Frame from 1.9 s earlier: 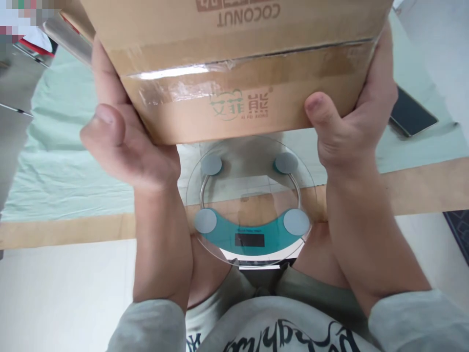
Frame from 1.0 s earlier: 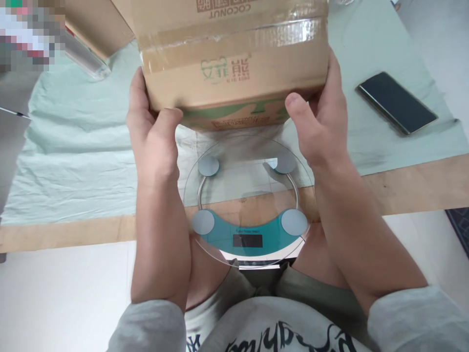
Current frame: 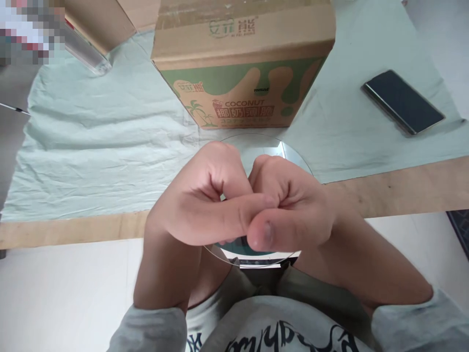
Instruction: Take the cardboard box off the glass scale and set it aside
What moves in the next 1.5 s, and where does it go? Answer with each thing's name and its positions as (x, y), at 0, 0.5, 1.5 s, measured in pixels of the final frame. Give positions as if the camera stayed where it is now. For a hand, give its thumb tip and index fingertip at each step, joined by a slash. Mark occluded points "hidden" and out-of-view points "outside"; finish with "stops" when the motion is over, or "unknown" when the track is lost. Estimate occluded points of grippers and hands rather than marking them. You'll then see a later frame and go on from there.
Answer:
left hand: (278, 211)/(209, 225) (281, 183)/(232, 230) (168, 98)/(155, 80)
right hand: (224, 228)/(274, 239) (228, 219)/(279, 228) (293, 87)/(302, 132)

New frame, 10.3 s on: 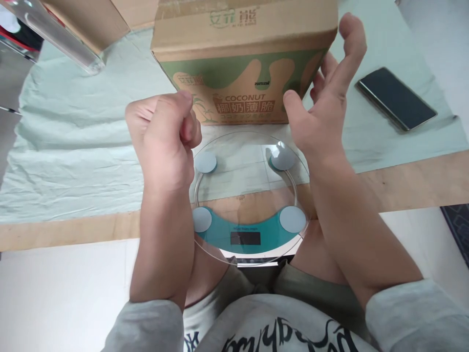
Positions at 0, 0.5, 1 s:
right hand: (291, 103)/(323, 30) (282, 105)/(310, 58) (273, 106)/(303, 61)

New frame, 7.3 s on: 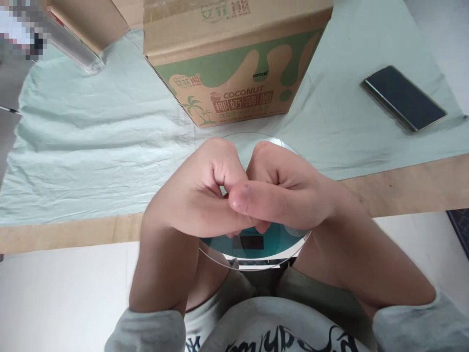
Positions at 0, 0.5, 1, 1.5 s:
left hand: (267, 211)/(250, 243) (290, 206)/(255, 241) (206, 96)/(218, 142) (162, 73)/(171, 36)
right hand: (214, 198)/(251, 247) (187, 205)/(262, 233) (311, 65)/(298, 125) (293, 93)/(321, 24)

